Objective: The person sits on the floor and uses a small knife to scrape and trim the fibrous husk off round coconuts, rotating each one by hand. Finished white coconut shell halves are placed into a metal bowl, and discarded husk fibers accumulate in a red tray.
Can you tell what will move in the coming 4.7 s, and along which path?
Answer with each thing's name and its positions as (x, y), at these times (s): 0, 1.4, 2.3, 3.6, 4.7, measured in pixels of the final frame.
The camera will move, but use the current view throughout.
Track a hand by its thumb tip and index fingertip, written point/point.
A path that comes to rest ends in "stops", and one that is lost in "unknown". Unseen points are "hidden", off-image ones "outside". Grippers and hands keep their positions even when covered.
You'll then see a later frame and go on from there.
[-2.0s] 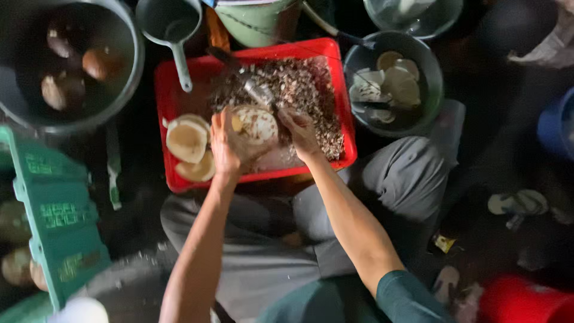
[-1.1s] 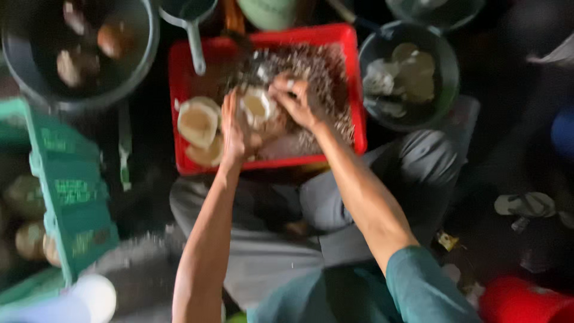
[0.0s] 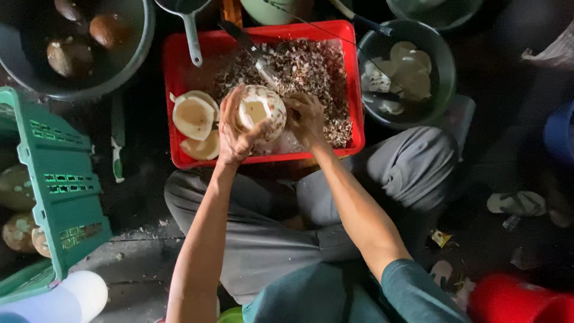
peeled white coconut: (261, 111) (267, 114) (272, 111) (273, 109) (281, 112)
large knife with wrapped handle: (254, 54) (274, 51) (283, 118) (291, 118) hidden
left hand: (269, 123)/(240, 85) (287, 145)/(230, 97) (247, 123)/(241, 111) (273, 118)/(248, 102) (282, 122)/(257, 95)
right hand: (285, 108)/(282, 99) (296, 71)/(294, 75) (304, 149)/(310, 124) (314, 138)/(313, 141) (294, 117)/(276, 82)

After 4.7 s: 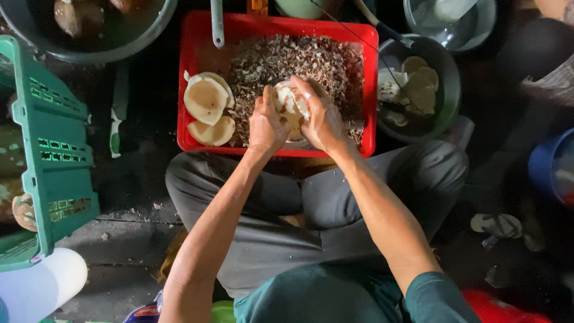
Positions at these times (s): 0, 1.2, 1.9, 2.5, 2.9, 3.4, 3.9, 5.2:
peeled white coconut: (291, 108) (249, 92) (298, 92) (294, 118) (298, 117) (341, 90) (366, 60) hidden
white coconut half: hidden (318, 99) (310, 100) (298, 100) (298, 100) (298, 100) (298, 100) (309, 125)
left hand: (289, 118)/(268, 87) (232, 90)/(230, 77) (300, 124)/(267, 76) (271, 118)/(272, 108) (274, 119)/(280, 108) (263, 104)/(264, 97) (326, 90)/(299, 49) (284, 110)/(284, 103)
right hand: (305, 114)/(294, 77) (334, 88)/(327, 81) (304, 97)/(306, 85) (306, 122)/(302, 108) (314, 115)/(309, 110) (335, 100)/(337, 83) (363, 71)/(359, 66) (304, 110)/(296, 98)

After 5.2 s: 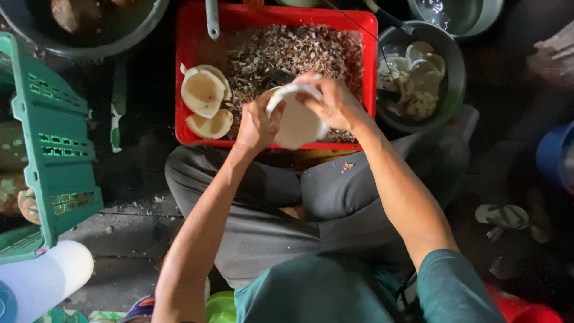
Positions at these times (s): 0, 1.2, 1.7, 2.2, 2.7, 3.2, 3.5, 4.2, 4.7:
white coconut half: (297, 115) (276, 99) (274, 90) (266, 89) (245, 93) (258, 93) (282, 99) (374, 41) (426, 75)
large knife with wrapped handle: hidden (325, 98) (298, 96) (304, 89) (289, 29) (278, 34) stops
left hand: (282, 102)/(282, 95) (263, 103)/(260, 95) (261, 90)/(256, 78) (256, 86)/(244, 72) (241, 108)/(232, 94) (262, 105)/(252, 94) (268, 96)/(270, 89) (291, 58)/(284, 40) (222, 122)/(207, 108)
right hand: (302, 102)/(295, 89) (327, 108)/(333, 86) (308, 130)/(318, 98) (314, 128)/(320, 95) (293, 53)/(296, 19) (285, 83)/(283, 71) (305, 81)/(302, 78) (393, 44)/(374, 35) (448, 46)/(445, 44)

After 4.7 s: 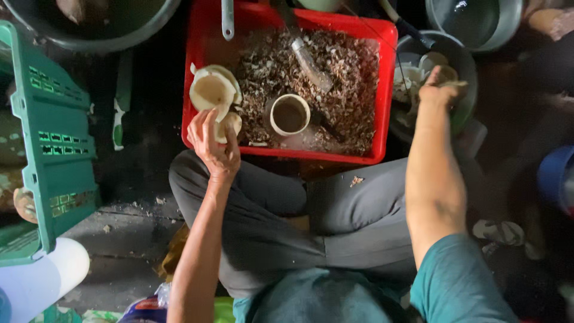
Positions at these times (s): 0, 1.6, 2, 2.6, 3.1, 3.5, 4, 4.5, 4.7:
small dark peeling knife: hidden hidden hidden hidden (305, 108) (316, 112) (294, 89) (285, 89) (263, 99)
brown coconut: hidden outside (238, 35) (289, 108) (277, 109) (277, 109) (282, 112) (282, 112) (277, 115)
left hand: (228, 123)/(215, 109) outside (253, 40)/(230, 11) (305, 128)/(280, 84) (291, 130)/(264, 85) (293, 131)/(263, 83) (298, 131)/(266, 85) (297, 129)/(265, 88) (296, 123)/(264, 88)
right hand: (463, 59)/(459, 56) (325, 90)/(321, 86) (317, 86)/(313, 82) (322, 85)/(319, 77) (318, 127)/(324, 112) (318, 122)/(323, 103) (304, 104)/(303, 101) (282, 94)/(284, 97) (282, 109)/(282, 104)

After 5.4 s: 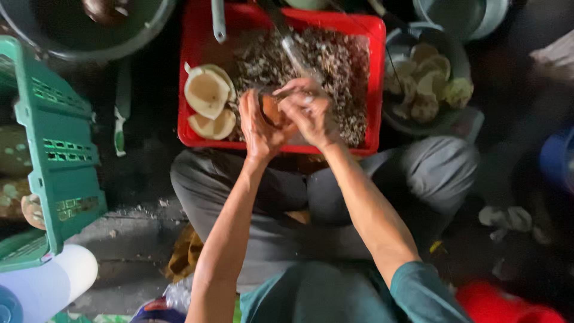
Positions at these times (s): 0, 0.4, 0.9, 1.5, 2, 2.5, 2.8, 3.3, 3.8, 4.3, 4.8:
small dark peeling knife: (274, 92) (293, 96) (284, 95) (279, 93) (275, 91) (276, 95) (271, 102) (286, 101) (278, 89) (276, 90) (286, 92)
left hand: (290, 112)/(256, 84) (294, 119)/(259, 84) (286, 143)/(274, 90) (274, 117)/(262, 93) (285, 118)/(265, 94) (281, 112)/(265, 92) (284, 114)/(259, 89) (289, 118)/(259, 90) (288, 126)/(266, 88) (283, 128)/(262, 94) (282, 132)/(249, 81)
right hand: (280, 103)/(278, 101) (294, 99)/(290, 94) (296, 101)/(288, 106) (264, 103)/(259, 95) (275, 104)/(275, 102) (281, 106)/(276, 101) (288, 103)/(285, 99) (292, 105)/(290, 99) (272, 94)/(271, 90) (276, 100)/(273, 98) (291, 98)/(288, 98)

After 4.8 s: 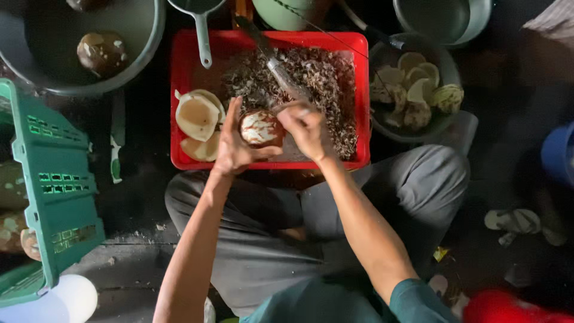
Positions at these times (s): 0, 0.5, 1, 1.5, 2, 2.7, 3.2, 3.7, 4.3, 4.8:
small dark peeling knife: (276, 109) (280, 106) (280, 108) (289, 109) (238, 139) (282, 105) (289, 106) (273, 99) (306, 110) (224, 127)
left hand: (275, 149)/(240, 101) (284, 141)/(260, 109) (285, 131)/(248, 108) (282, 131)/(236, 105) (278, 129)/(260, 107) (282, 152)/(258, 109) (284, 150)/(259, 110) (281, 150)/(258, 109) (282, 153)/(237, 104) (280, 135)/(257, 105)
right hand: (281, 115)/(279, 115) (268, 114)/(267, 112) (276, 117)/(275, 113) (287, 115)/(281, 116) (272, 140)/(270, 133) (277, 113)/(277, 110) (282, 113)/(278, 112) (264, 109)/(274, 111) (297, 112)/(294, 113) (253, 120)/(253, 116)

